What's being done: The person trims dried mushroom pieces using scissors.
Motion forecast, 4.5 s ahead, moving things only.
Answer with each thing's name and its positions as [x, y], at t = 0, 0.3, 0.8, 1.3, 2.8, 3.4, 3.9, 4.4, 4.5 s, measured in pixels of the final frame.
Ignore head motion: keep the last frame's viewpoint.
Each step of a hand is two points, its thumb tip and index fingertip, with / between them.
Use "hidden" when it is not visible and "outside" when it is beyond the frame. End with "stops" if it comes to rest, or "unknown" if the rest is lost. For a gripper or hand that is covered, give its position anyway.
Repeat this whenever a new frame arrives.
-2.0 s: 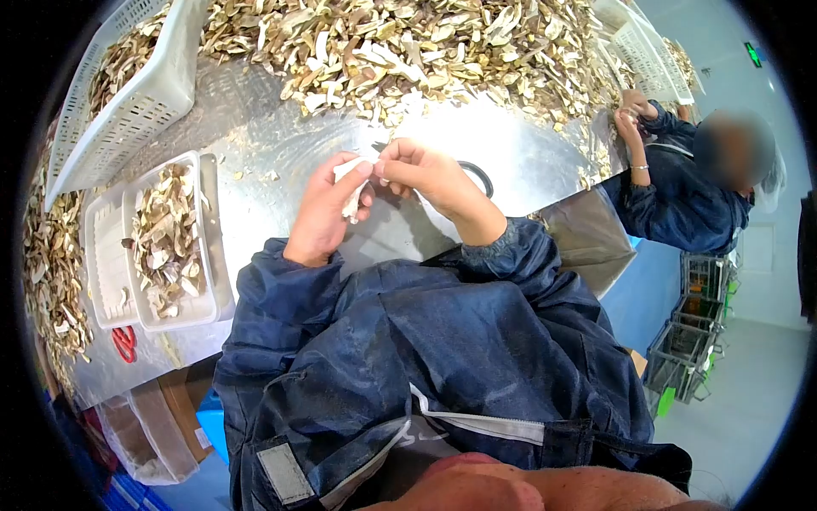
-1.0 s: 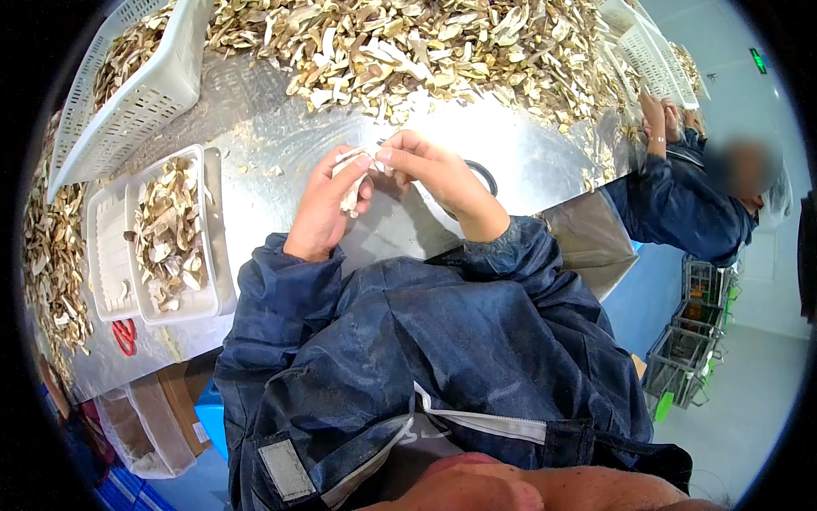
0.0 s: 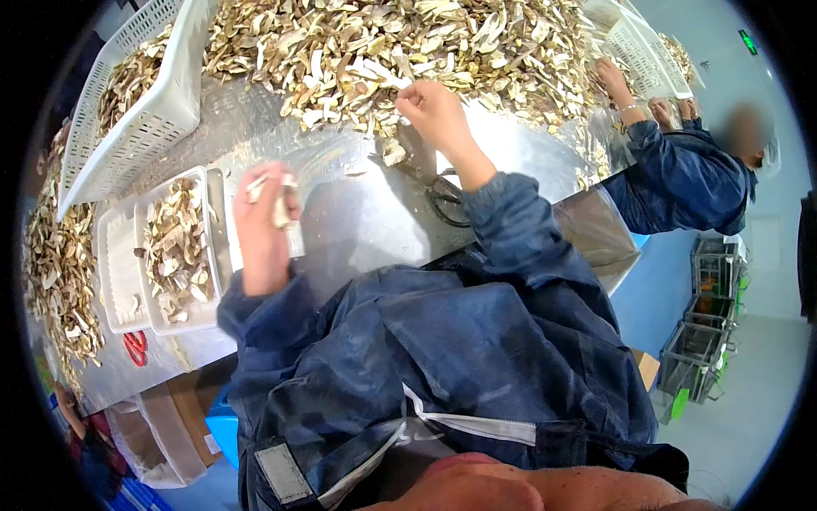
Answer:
bunch of pale dried mushroom slices: [273, 199] [160, 233] hidden hidden hidden hidden hidden hidden hidden
bunch of pale dried mushroom slices: hidden hidden [385, 146] [347, 185] [357, 178] [364, 168] [353, 172] stops
left hand: [277, 173]/[279, 165] [163, 213]/[145, 212] [329, 153]/[338, 144] [344, 150]/[358, 148] [357, 160]/[367, 145] [384, 170]/[375, 144] [366, 165]/[363, 145] [347, 157]/[355, 144] [346, 152]/[360, 142]
right hand: [396, 105]/[405, 98] [398, 94]/[405, 86] [389, 151]/[389, 162] [403, 80]/[407, 75] [422, 124]/[427, 119] [388, 180]/[390, 181] [413, 158]/[417, 155] [415, 133]/[422, 130] [392, 135]/[398, 134]

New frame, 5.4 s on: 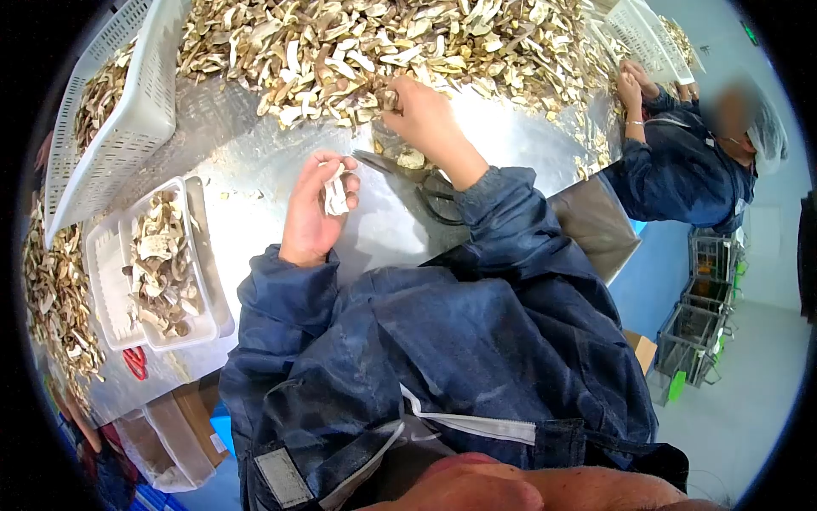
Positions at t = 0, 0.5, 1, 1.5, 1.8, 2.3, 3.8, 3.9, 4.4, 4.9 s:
bunch of pale dried mushroom slices: [336, 193] [340, 194] [341, 200] [346, 203] [351, 206] [354, 206] [352, 194] [355, 198] [348, 208] [349, 206]
brown-edged dried mushroom slice: hidden [385, 127] [357, 157] [365, 163] [370, 165] [379, 168] [372, 167] hidden hidden hidden
left hand: [329, 164]/[336, 158] [334, 162]/[342, 159] [344, 165]/[352, 153] [354, 166]/[359, 166] [362, 169]/[365, 167] [373, 177]/[376, 172] [339, 158]/[365, 156] [341, 158]/[371, 158] [351, 172]/[360, 169] [351, 170]/[358, 169]
right hand: [386, 114]/[392, 89] [396, 123]/[394, 137] [376, 151]/[370, 159] [372, 160]/[367, 153] [373, 166]/[370, 159] [372, 174]/[380, 168] [373, 161]/[380, 152] [377, 152]/[378, 143] [454, 108]/[458, 106] [460, 116]/[455, 124]

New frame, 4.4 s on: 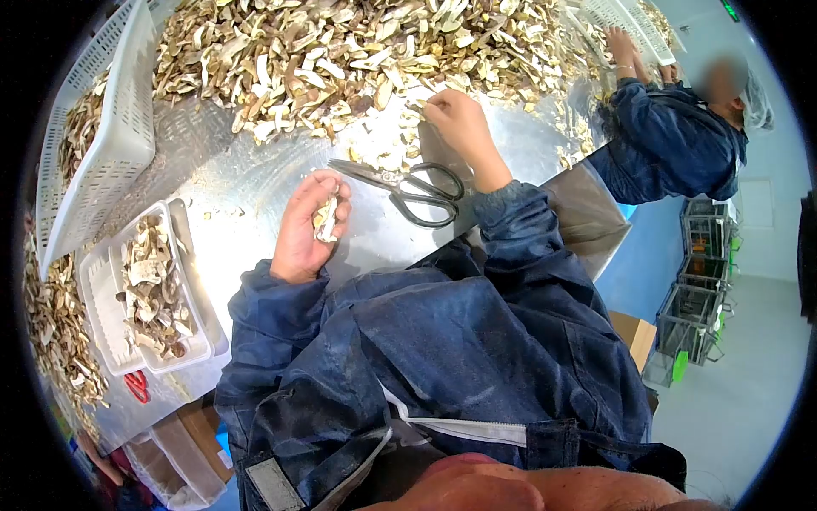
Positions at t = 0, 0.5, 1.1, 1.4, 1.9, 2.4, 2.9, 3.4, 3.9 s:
thin pale dried mushroom sliver: hidden hidden hidden hidden [409, 111] [339, 178] [353, 175] hidden hidden
left hand: [325, 183]/[335, 179] [326, 181]/[333, 179] [329, 186]/[335, 177] [331, 185]/[335, 179] [326, 181]/[334, 179] [326, 177]/[347, 180] [346, 184]/[350, 189] [341, 182]/[346, 188] [327, 182]/[339, 170]
right hand: [428, 108]/[432, 106] [433, 116]/[429, 124] [433, 99]/[438, 102] [425, 93]/[433, 91] [410, 111]/[408, 119] [345, 177]/[338, 182] [356, 179]/[355, 178] [388, 153]/[397, 161] [454, 107]/[458, 107]

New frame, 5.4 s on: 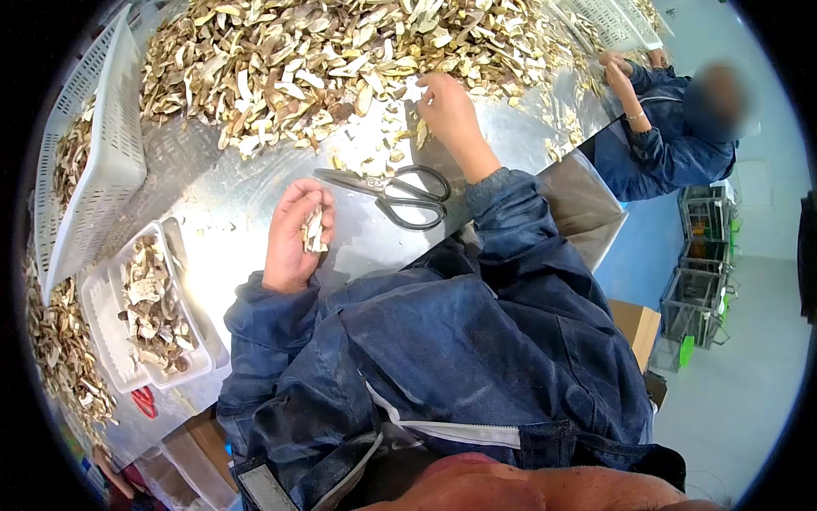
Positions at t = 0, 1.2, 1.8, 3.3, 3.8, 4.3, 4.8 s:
tapered cream dried mushroom slice: hidden hidden hidden [402, 95] [364, 137] [335, 186] hidden
right hand: [420, 97]/[422, 81] [404, 100]/[408, 92] [402, 114]/[411, 99] [407, 92]/[408, 103] [374, 139]/[373, 142] [341, 165]/[336, 183] [373, 156]/[379, 157]

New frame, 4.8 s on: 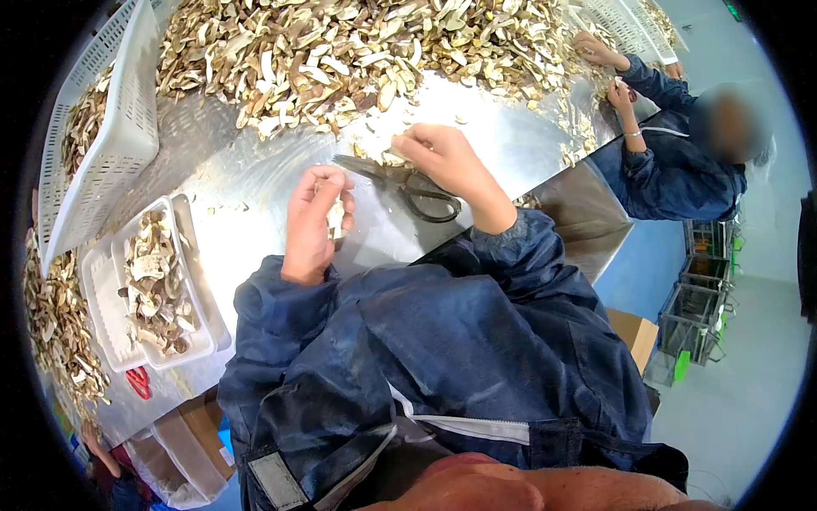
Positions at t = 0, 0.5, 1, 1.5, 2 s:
yellowish dried mushroom piece: hidden hidden [407, 112] [406, 117] [389, 133]
right hand: [397, 145]/[401, 147] [383, 109]/[389, 95] [415, 107]/[421, 98] [406, 125]/[418, 119] [392, 142]/[392, 149]

